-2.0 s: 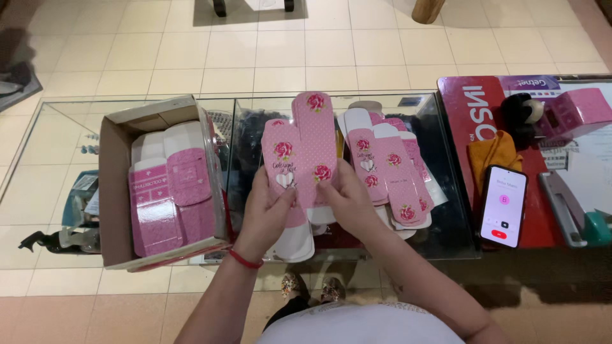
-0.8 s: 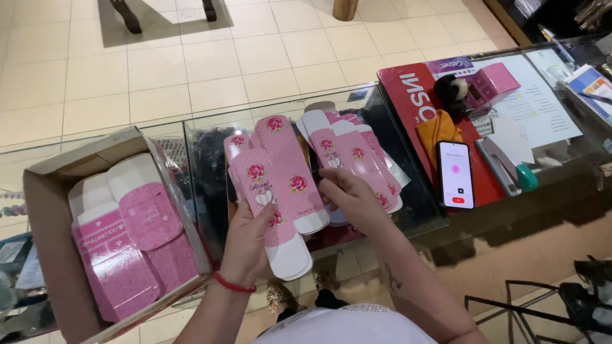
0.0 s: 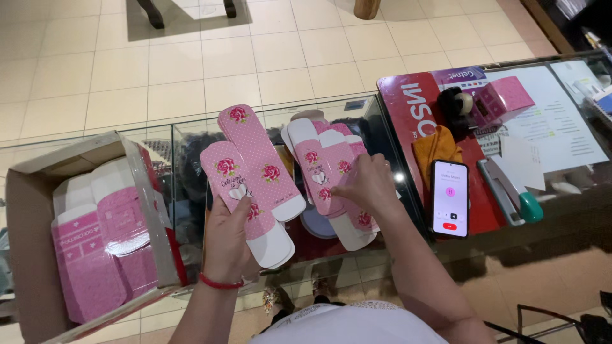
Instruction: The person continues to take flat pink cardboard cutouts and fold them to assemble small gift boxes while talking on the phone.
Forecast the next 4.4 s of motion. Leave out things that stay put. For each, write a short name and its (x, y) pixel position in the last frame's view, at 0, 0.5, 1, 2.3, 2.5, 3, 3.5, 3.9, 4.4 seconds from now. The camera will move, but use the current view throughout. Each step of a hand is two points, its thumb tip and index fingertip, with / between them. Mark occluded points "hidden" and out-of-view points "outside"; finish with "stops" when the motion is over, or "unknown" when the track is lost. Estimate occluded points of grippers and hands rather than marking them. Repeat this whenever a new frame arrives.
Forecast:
stack of pink rose-print cutouts: (252, 183) (246, 190) (247, 192) (251, 182) (247, 185) (241, 191) (243, 183) (242, 190) (239, 194)
pink rose-print cutout: (334, 180) (334, 179) (346, 173) (249, 177) (246, 184) (240, 187) hidden hidden hidden
pink rose-print cutout: hidden hidden (338, 176) (338, 176) (338, 176) (340, 178) (272, 163) (240, 183) (237, 189)
left hand: (249, 195)/(240, 180) (241, 202)/(236, 191) (241, 202)/(234, 192) (236, 189)/(232, 171) (241, 191)/(234, 179) (235, 193)/(228, 183) (245, 196)/(261, 197) (241, 193)/(232, 181) (233, 198)/(223, 186)
right hand: (330, 196)/(360, 166) (328, 194)/(361, 166) (350, 184)/(361, 167) (282, 197)/(283, 163) (285, 196)/(283, 173) (344, 181)/(363, 163) (262, 216)/(262, 184) (259, 203)/(273, 166) (341, 187)/(373, 161)

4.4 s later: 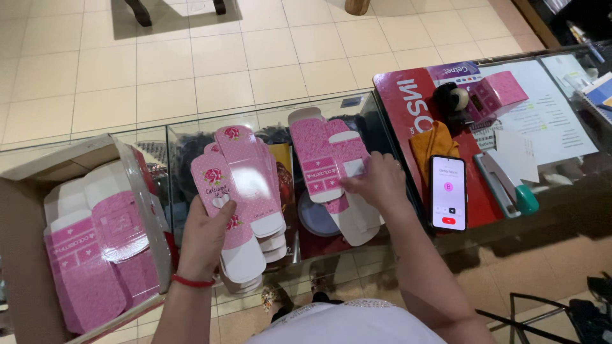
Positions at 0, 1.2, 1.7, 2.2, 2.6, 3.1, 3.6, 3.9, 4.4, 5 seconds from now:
dark pink cutout with window: (338, 172) (306, 178) (293, 184) (113, 175) (72, 232) (122, 223) (103, 225) (102, 234) stops
left hand: (232, 201)/(221, 189) (277, 192)/(282, 185) (268, 187)/(268, 181) (60, 192)/(56, 173) (12, 247)/(18, 231) (102, 220)/(78, 200) (139, 221)/(114, 191) (244, 211)/(230, 184) (313, 202)/(305, 182) (347, 178)/(329, 158)
right hand: (340, 187)/(371, 159) (349, 169)/(356, 160) (327, 182)/(325, 173) (321, 177)/(313, 172) (308, 191)/(300, 183) (341, 190)/(336, 182) (353, 183)/(379, 162) (350, 188)/(373, 164) (351, 180)/(370, 161) (354, 167)/(357, 156)

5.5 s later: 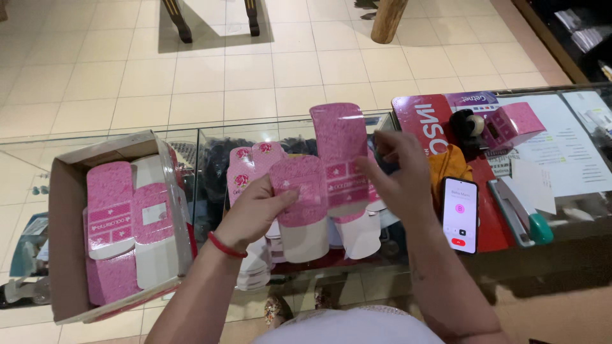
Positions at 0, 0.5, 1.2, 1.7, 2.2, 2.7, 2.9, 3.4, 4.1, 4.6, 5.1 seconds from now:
dark pink cutout with window: (323, 182) (321, 204) (317, 207) (305, 209) (103, 195) (116, 215) (124, 212) (111, 197) stops
dark pink cutout with window: (360, 225) (360, 225) (360, 225) (360, 225) (360, 225) (360, 225) (360, 225) (356, 190) (364, 172) (186, 167) (132, 208)
left hand: (299, 194)/(304, 182) (298, 210)/(307, 193) (296, 209)/(300, 193) (290, 214)/(295, 196) (111, 190)/(110, 169) (110, 209)/(115, 203) (126, 206)/(87, 181) (150, 204)/(131, 178) (302, 217)/(290, 189) (160, 190)/(159, 195) (102, 219)/(102, 213)
right hand: (352, 159)/(374, 136) (345, 152)/(340, 144) (348, 147)/(345, 135) (345, 156)/(346, 137) (331, 156)/(327, 133) (356, 167)/(358, 150) (370, 174)/(371, 158) (362, 195)/(381, 188) (389, 167)/(394, 158) (347, 180)/(344, 169) (340, 190)/(339, 179)

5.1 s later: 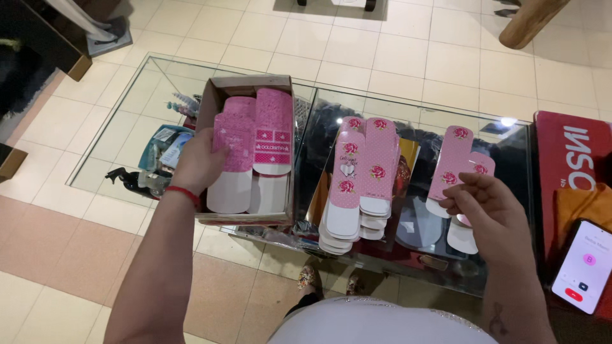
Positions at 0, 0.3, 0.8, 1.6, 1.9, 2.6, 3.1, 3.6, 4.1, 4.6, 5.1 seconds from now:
dark pink cutout with window: (253, 143) (261, 144) (277, 145) stops
pink rose-print cutout: (462, 179) (462, 179) (462, 179) (474, 178) (457, 176) (364, 137) (239, 140) (243, 151) stops
left hand: (226, 145)/(225, 140) (253, 154)/(250, 133) (326, 161)/(332, 139) (456, 201)/(447, 156) (436, 180)/(432, 171) (349, 150)/(347, 136) (228, 144)/(224, 126) (232, 166)/(238, 155) (352, 193)/(345, 165) (352, 196)/(345, 175) (352, 184)/(330, 154)
right hand: (457, 192)/(458, 180) (480, 208)/(484, 195) (513, 212)/(516, 204) (483, 192)/(495, 182) (475, 192)/(482, 183) (438, 201)/(433, 193) (429, 204)/(425, 194) (426, 205)/(424, 196) (392, 182)/(398, 174) (386, 181)/(393, 172) (385, 178)/(385, 169)

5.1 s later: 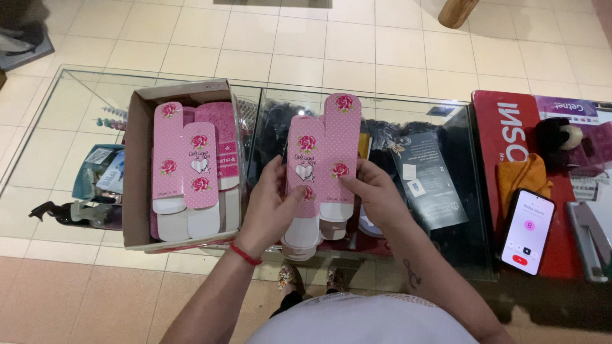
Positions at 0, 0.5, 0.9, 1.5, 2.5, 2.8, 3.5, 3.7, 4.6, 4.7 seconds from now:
stack of pink rose-print cutouts: (318, 225) (318, 225) (318, 225) (318, 225) (318, 225) (318, 225) (328, 162) (326, 162) (573, 187) (590, 195)
pink rose-print cutout: (322, 170) (347, 154) (326, 173) (172, 137) (184, 163) stops
left hand: (305, 186)/(281, 157) (307, 166)/(312, 152) (306, 166)/(308, 152) (150, 142)/(148, 108) (209, 159)/(194, 140) (307, 184)/(298, 157) (293, 180)/(286, 163) (292, 184)/(275, 159) (374, 195)/(391, 172) (379, 201)/(400, 176)
right hand: (338, 175)/(338, 165) (366, 178)/(365, 173) (369, 164)/(355, 152) (341, 186)/(342, 144) (370, 182)/(375, 163) (355, 178)/(357, 164) (335, 179)/(347, 155) (324, 177)/(328, 152) (469, 157)/(471, 111) (459, 156)/(474, 119)

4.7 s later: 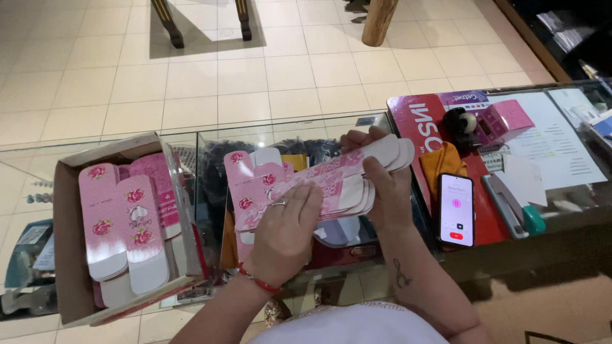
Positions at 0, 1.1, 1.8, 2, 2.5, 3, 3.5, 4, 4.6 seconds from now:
stack of pink rose-print cutouts: (337, 182) (353, 159) (328, 166) (320, 167) (321, 182) (308, 178) (82, 194) (147, 209) (147, 212)
left hand: (311, 214)/(323, 189) (338, 183)/(334, 160) (319, 180)/(312, 168) (315, 177)/(306, 166) (300, 174)/(312, 173) (293, 184)/(296, 179) (78, 213)/(63, 194) (136, 223)/(113, 208) (142, 221)/(118, 204)
right hand: (365, 161)/(372, 127) (358, 174)/(364, 149) (345, 169)/(346, 145) (333, 171)/(337, 147) (331, 177)/(326, 162) (320, 180)/(315, 163) (300, 182)/(293, 165) (313, 190)/(308, 175) (301, 201)/(302, 186)

